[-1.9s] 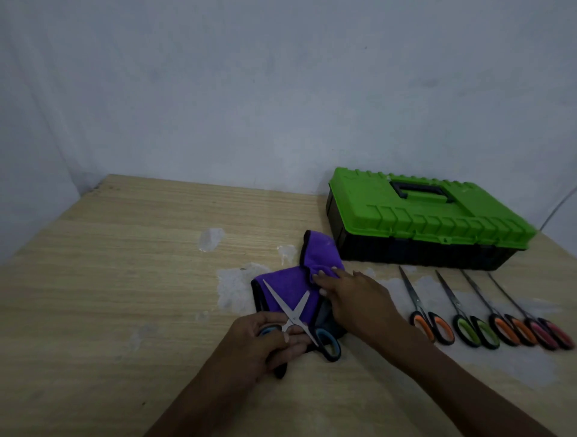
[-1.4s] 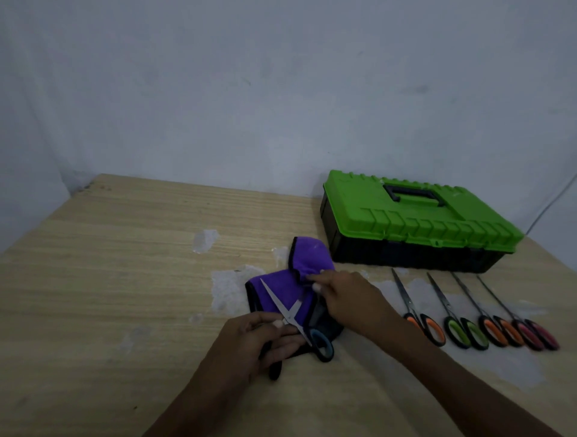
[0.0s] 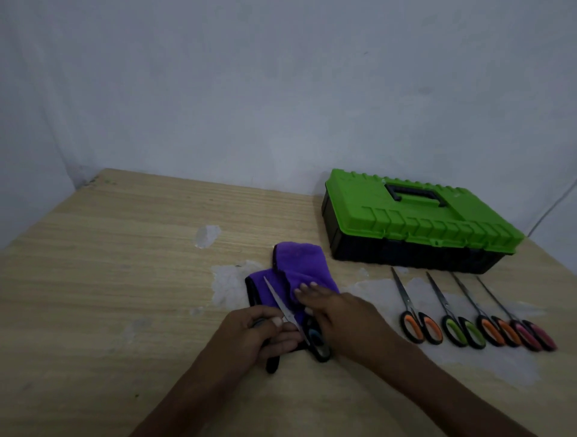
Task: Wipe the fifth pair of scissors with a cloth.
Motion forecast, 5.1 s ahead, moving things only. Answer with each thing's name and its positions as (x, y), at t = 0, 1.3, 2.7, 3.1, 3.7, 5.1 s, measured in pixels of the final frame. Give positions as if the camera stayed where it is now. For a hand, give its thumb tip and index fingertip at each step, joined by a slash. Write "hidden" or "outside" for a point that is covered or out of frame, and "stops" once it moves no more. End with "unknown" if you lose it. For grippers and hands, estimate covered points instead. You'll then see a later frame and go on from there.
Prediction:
left hand: (281, 320)/(291, 322) (279, 317)/(290, 318) (277, 318)/(290, 320) (277, 316)/(289, 318) (273, 316)/(283, 314) (279, 319)/(282, 312)
right hand: (309, 306)/(291, 281) (311, 307)/(292, 289) (301, 310)/(284, 291) (317, 272)/(307, 263) (327, 263)/(315, 267) (329, 282)/(312, 272)

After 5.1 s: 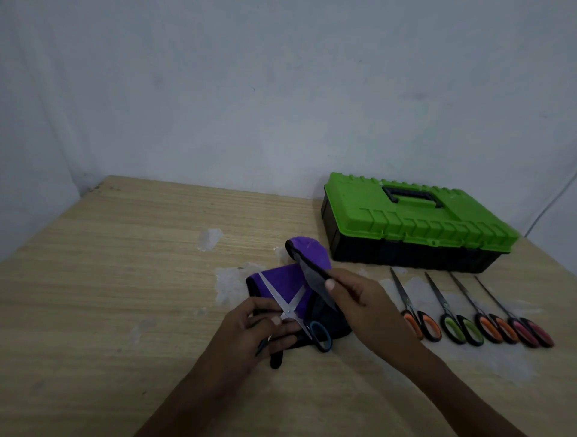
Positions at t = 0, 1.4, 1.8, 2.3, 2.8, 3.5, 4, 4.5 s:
blue and black handled scissors: (288, 313) (296, 299) (316, 288) (294, 293) (294, 300) (291, 302) (282, 304) (283, 304)
left hand: (281, 317)/(285, 311) (272, 287)/(293, 297) (318, 301)/(311, 288) (292, 296)/(296, 293) (289, 306)/(297, 300) (288, 307)/(295, 307) (281, 311)/(296, 305) (281, 303)/(294, 295)
right hand: (329, 281)/(313, 271) (333, 291)/(326, 303) (322, 294)/(312, 299) (348, 264)/(332, 265) (332, 278)/(319, 277) (325, 277)/(313, 267) (300, 316)/(281, 299) (307, 315)/(289, 300)

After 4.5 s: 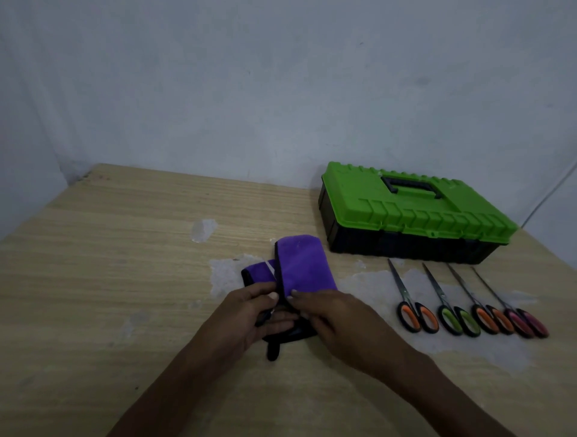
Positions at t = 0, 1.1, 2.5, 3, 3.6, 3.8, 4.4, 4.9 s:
left hand: (277, 296)/(291, 288) (272, 299)/(285, 299) (267, 299)/(281, 300) (268, 297)/(281, 301) (268, 297)/(281, 302) (267, 296)/(280, 299) (266, 293)/(280, 295) (269, 295)/(283, 302)
right hand: (304, 308)/(285, 293) (309, 261)/(296, 252) (330, 263)/(314, 257) (309, 270)/(294, 261) (298, 294)/(280, 281) (307, 271)/(292, 259) (327, 255)/(322, 243) (294, 269)/(290, 273)

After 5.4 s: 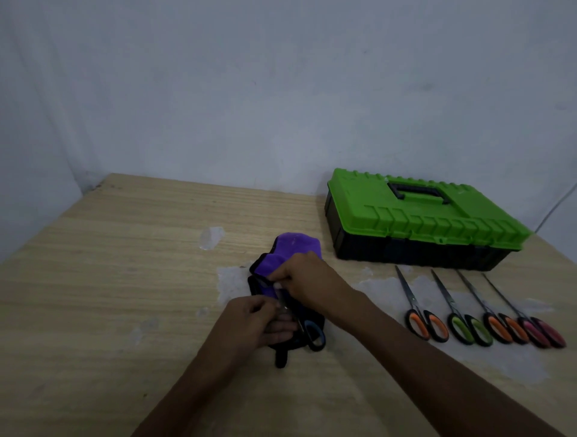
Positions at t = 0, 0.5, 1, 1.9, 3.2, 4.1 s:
blue and black handled scissors: (286, 309) (284, 306) (281, 304) (279, 289) (275, 304) (258, 278)
purple cloth with black trim: (287, 275) (298, 283) (297, 288) (300, 286) (297, 284) (283, 297)
left hand: (275, 304)/(288, 309) (275, 303)/(287, 308) (271, 302)/(284, 306) (264, 294)/(278, 292) (264, 302)/(274, 305) (240, 287)/(256, 281)
right hand: (277, 280)/(265, 276) (310, 310)/(295, 302) (323, 264)/(312, 263) (326, 280)/(315, 272) (316, 282)/(299, 265) (319, 306)/(294, 288)

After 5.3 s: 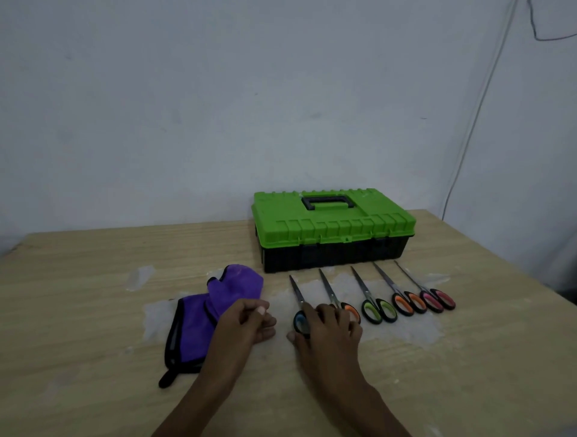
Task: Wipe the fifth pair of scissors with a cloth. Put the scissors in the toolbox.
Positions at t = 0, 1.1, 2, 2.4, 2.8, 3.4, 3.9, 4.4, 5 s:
purple cloth with black trim: (206, 317) (211, 311) (197, 300) stops
black toolbox with green lid: (332, 229) (332, 229) (332, 229) (331, 214) (336, 205) (327, 176) (323, 196) stops
left hand: (260, 307)/(266, 305) (210, 318)/(215, 315) (261, 282)/(266, 275) (302, 239)/(300, 215) (293, 237)/(292, 209) (282, 136)/(278, 130) (270, 143)/(267, 126) (270, 146)/(270, 118) (272, 246)/(266, 236)
right hand: (291, 327)/(306, 294) (212, 335)/(210, 309) (303, 267)/(295, 254) (346, 236)/(340, 213) (350, 206)/(342, 196) (345, 143)/(333, 134) (319, 228)/(319, 241) (327, 234)/(326, 246) (298, 328)/(300, 305)

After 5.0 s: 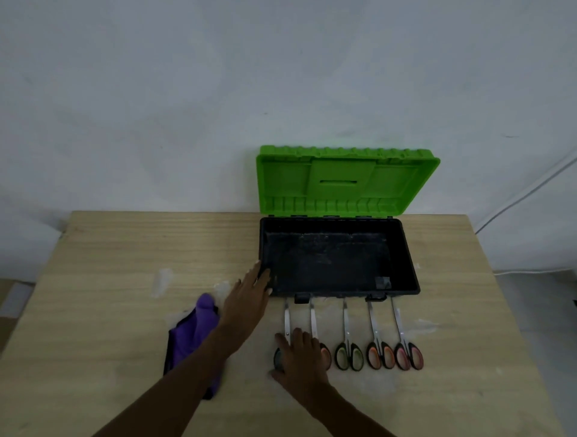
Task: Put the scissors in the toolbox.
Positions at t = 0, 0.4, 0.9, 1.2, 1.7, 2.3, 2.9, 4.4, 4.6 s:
blue and black handled scissors: (288, 333) (286, 344) (289, 258) (280, 262) (277, 253) (280, 262) stops
orange and black handled scissors: (315, 334) (315, 334) (315, 334) (315, 334) (315, 334) (315, 334) (314, 342) (305, 262) (307, 265)
left hand: (267, 291)/(265, 271) (261, 279)/(263, 261) (258, 265)/(262, 252) (259, 264)/(263, 253) (260, 266)/(263, 256) (273, 281)/(261, 255) (275, 283)/(270, 253) (260, 272)/(269, 251) (270, 280)/(275, 258)
right hand: (273, 374)/(283, 342) (277, 393)/(283, 366) (278, 288)/(286, 267) (273, 280)/(279, 260) (277, 278)/(277, 262) (315, 332)/(308, 325) (312, 389)/(312, 356) (314, 273)/(308, 264) (339, 289)/(331, 283)

